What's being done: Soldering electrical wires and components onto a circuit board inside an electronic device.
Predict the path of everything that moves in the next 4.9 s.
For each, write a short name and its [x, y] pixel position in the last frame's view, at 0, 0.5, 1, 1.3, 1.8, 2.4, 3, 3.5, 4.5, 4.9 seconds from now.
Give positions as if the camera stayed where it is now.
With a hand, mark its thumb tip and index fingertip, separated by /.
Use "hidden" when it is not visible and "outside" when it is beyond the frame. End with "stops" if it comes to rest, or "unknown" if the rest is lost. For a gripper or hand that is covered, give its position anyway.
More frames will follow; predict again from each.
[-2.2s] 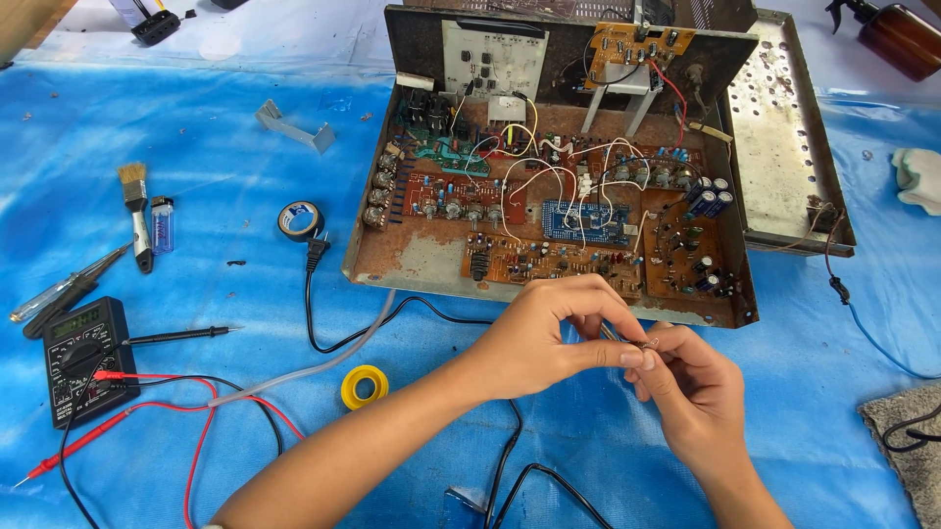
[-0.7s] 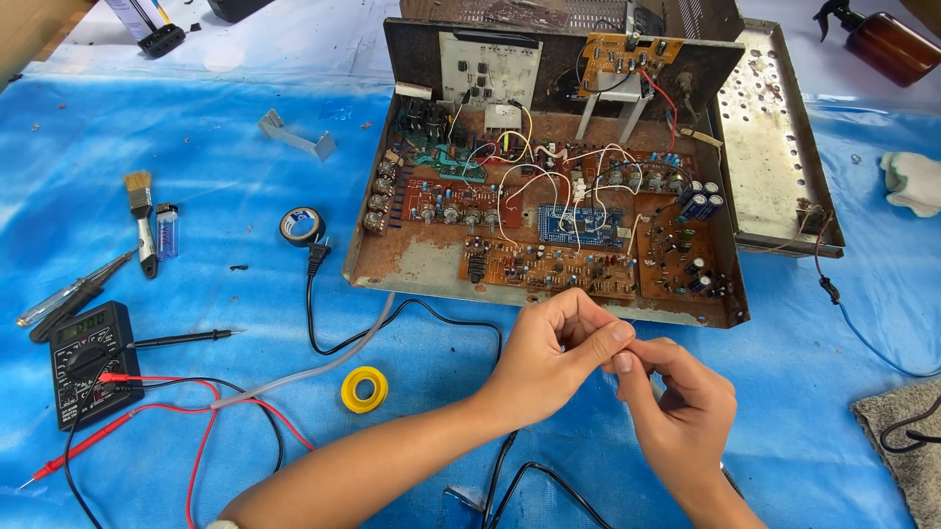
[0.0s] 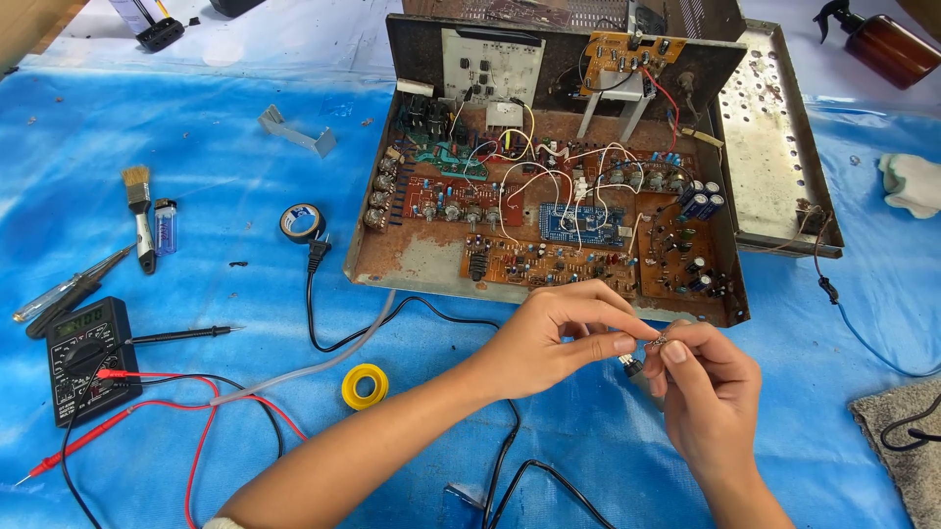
small dark electronic component with metal pins: [654, 344] [643, 346] [634, 337] [629, 342] [633, 351] [632, 353] [637, 372] [632, 378] [633, 357] [634, 349]
left hand: [633, 343]/[653, 331] [636, 353]/[637, 343] [623, 331]/[628, 331] [621, 340]/[634, 330] [624, 348]/[630, 346] [606, 344]/[623, 351] [618, 352]/[627, 363] [620, 368]/[625, 370] [617, 362]/[617, 365] [621, 355]/[622, 335]
right hand: [668, 344]/[652, 355] [643, 349]/[640, 366] [638, 346]/[628, 355] [640, 349]/[627, 364] [640, 350]/[625, 370] [646, 353]/[629, 373] [638, 373]/[639, 368] [643, 378]/[643, 377] [634, 351]/[625, 377] [650, 348]/[640, 362]

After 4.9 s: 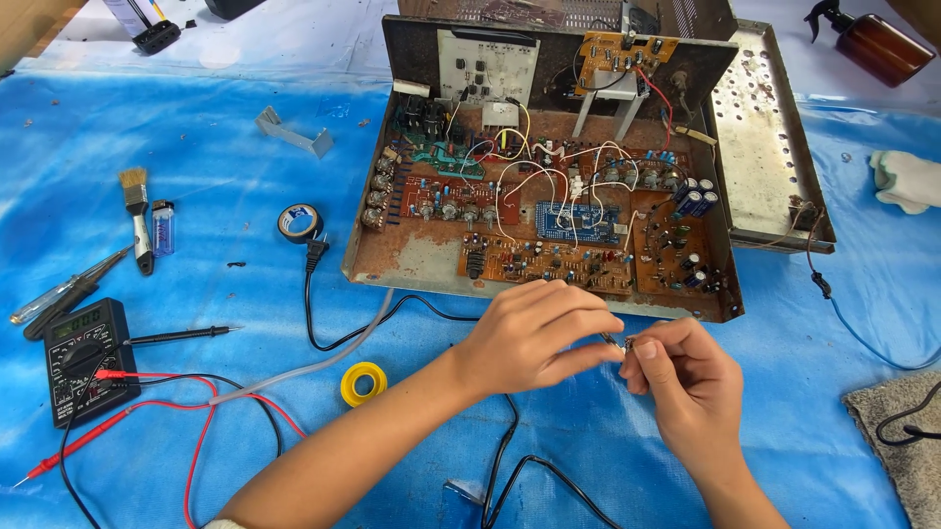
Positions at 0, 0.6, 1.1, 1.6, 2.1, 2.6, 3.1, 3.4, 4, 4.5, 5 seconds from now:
small dark electronic component with metal pins: [629, 344] [635, 334] [633, 344] [644, 362] [647, 372] [648, 372] [642, 343] [644, 345] [647, 349] [643, 343] [640, 343]
left hand: [616, 348]/[617, 329] [628, 339]/[624, 344] [622, 343]/[611, 345] [631, 362]/[628, 360] [638, 372]/[636, 368] [639, 376]/[641, 369] [638, 356]/[645, 337] [628, 347]/[639, 341] [642, 339]/[642, 348] [634, 342]/[632, 345] [625, 343]/[624, 351]
right hand: [645, 342]/[635, 356] [645, 345]/[641, 336] [638, 353]/[636, 344] [644, 364]/[646, 357] [652, 372]/[655, 377] [653, 373]/[657, 378] [652, 346]/[645, 341] [664, 351]/[642, 333] [643, 355]/[659, 344] [643, 353]/[649, 342] [641, 351]/[644, 344]

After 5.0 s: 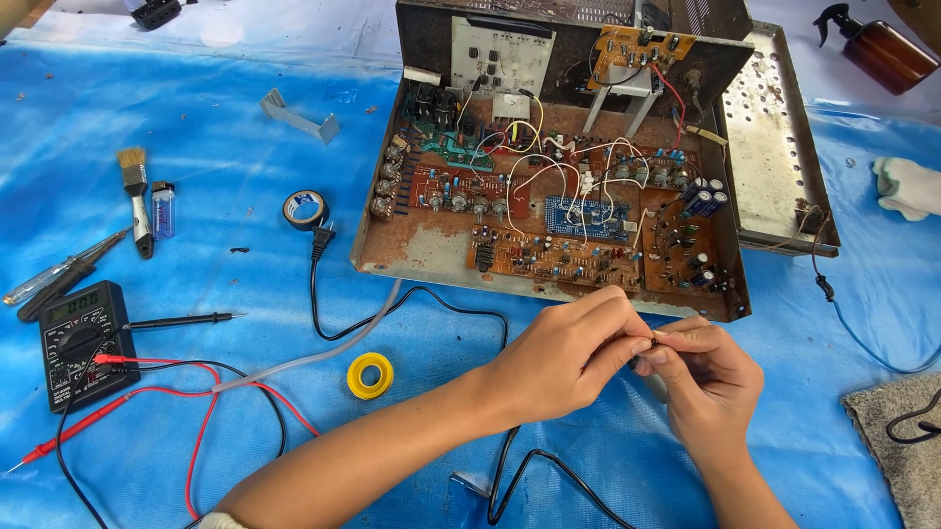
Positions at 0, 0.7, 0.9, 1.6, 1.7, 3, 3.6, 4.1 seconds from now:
left hand: [643, 341]/[641, 349] [642, 357]/[654, 349] [643, 359]/[649, 352] [651, 333]/[662, 323] [649, 331]/[659, 324] [653, 332]/[652, 340] [657, 333]/[653, 349] [661, 342]/[658, 353]
right hand: [653, 350]/[655, 342] [665, 354]/[665, 344] [659, 351]/[662, 346] [680, 351]/[671, 330] [674, 349]/[667, 329] [660, 340]/[659, 331] [667, 349]/[662, 330] [650, 357]/[656, 330]

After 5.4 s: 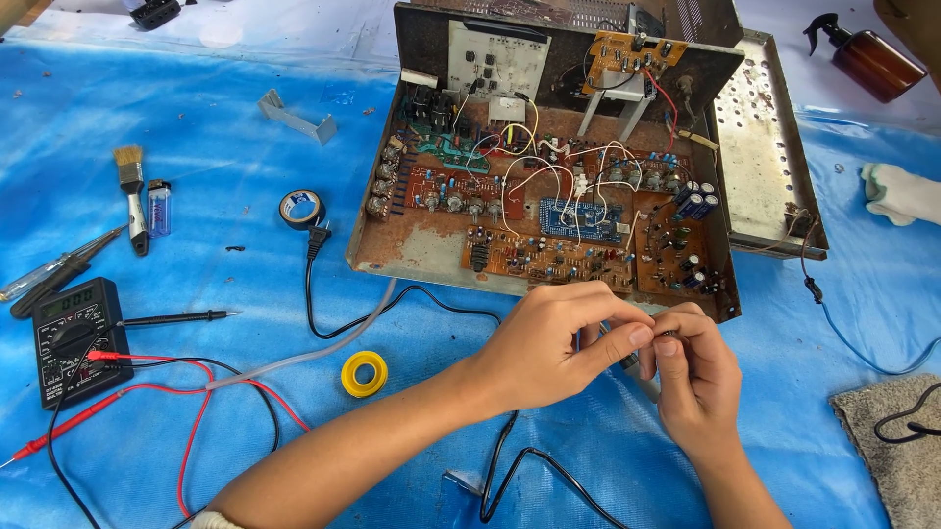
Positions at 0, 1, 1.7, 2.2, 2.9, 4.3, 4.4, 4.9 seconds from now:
small dark electronic component with metal pins: [662, 335] [659, 346] [647, 349] [648, 345] [641, 338] [627, 340] [626, 340] hidden
left hand: [647, 334]/[649, 352] [639, 351]/[671, 334] [645, 358]/[652, 340] [640, 349]/[651, 338] [632, 343]/[643, 331] [612, 326]/[617, 332] [610, 324]/[616, 331] [619, 325]/[613, 329]
right hand: [669, 344]/[648, 344] [658, 351]/[657, 357] [658, 348]/[641, 356] [654, 345]/[638, 361] [651, 347]/[641, 340] [635, 343]/[629, 351] [636, 343]/[628, 350] [628, 338]/[620, 343]

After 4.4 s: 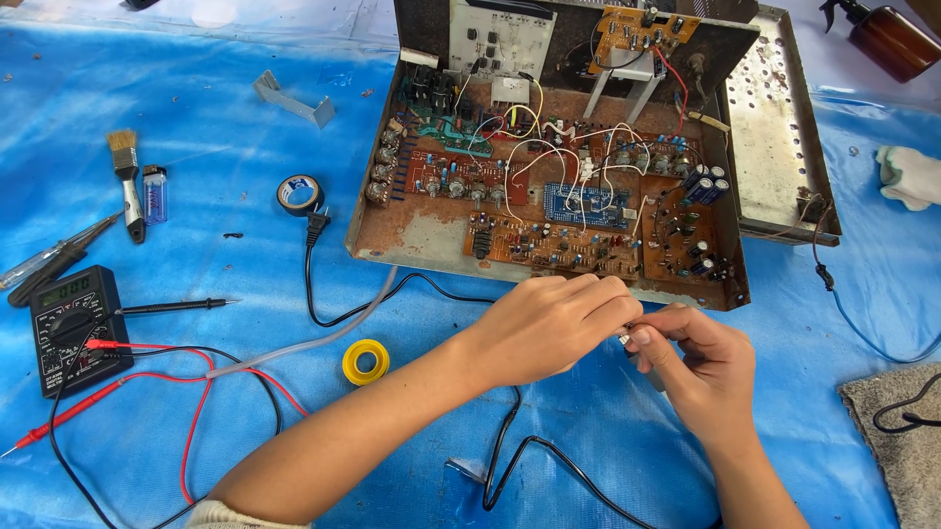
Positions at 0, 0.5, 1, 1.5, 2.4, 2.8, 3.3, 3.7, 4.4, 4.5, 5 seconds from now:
small dark electronic component with metal pins: [631, 328] hidden hidden hidden [644, 337] [645, 328] [635, 325] [640, 330] [653, 354] [654, 354] [657, 364]
left hand: [615, 312]/[620, 319] [623, 313]/[617, 318] [610, 309]/[623, 308] [624, 324]/[622, 305] [630, 324]/[642, 324] [633, 323]/[621, 330] [629, 321]/[625, 314] [630, 325]/[631, 320] [629, 333]/[638, 346] [627, 332]/[637, 346] [637, 346]/[658, 353]
right hand: [640, 331]/[632, 338] [633, 326]/[624, 331] [634, 319]/[630, 335] [641, 318]/[625, 328] [650, 334]/[636, 341] [647, 330]/[628, 340] [639, 329]/[631, 333] [651, 330]/[632, 338] [659, 349]/[633, 353] [660, 352]/[634, 352] [660, 367]/[644, 360]

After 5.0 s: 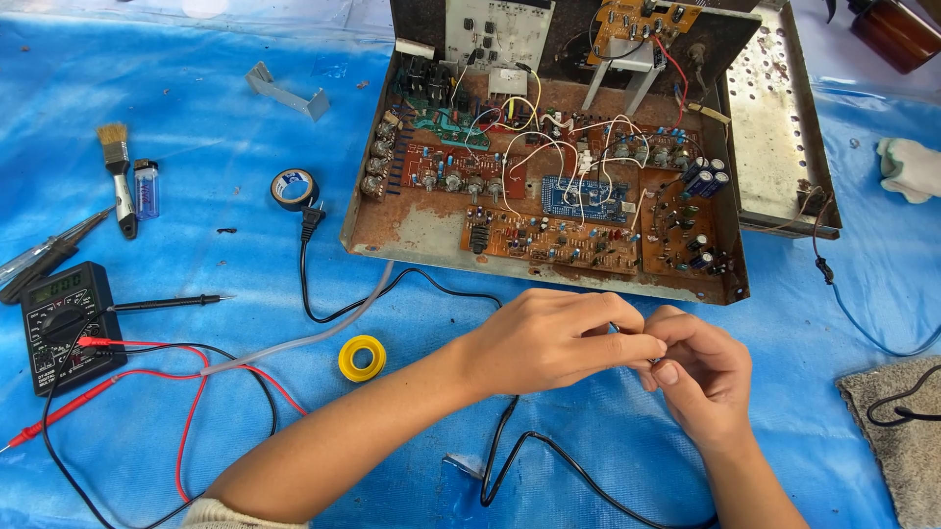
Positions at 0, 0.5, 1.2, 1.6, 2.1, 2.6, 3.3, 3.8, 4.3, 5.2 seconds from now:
small dark electronic component with metal pins: [656, 360] [659, 354] [655, 339] [653, 336] [651, 334] [645, 344] [637, 347] [635, 351] [635, 347] [654, 346]
left hand: [636, 343]/[656, 349] [636, 349]/[656, 344] [627, 333]/[650, 337] [626, 328]/[645, 334] [640, 336]/[644, 318] [657, 390]/[651, 319] [653, 379]/[643, 324] [652, 377]/[643, 326] [652, 376]/[645, 326] [646, 343]/[635, 326]
right hand: [659, 363]/[642, 356] [663, 357]/[653, 351] [656, 343]/[653, 342] [656, 342]/[647, 341] [662, 339]/[645, 331] [654, 347]/[644, 343] [649, 353]/[640, 345] [641, 362]/[637, 351] [646, 355]/[637, 346] [654, 352]/[641, 340]

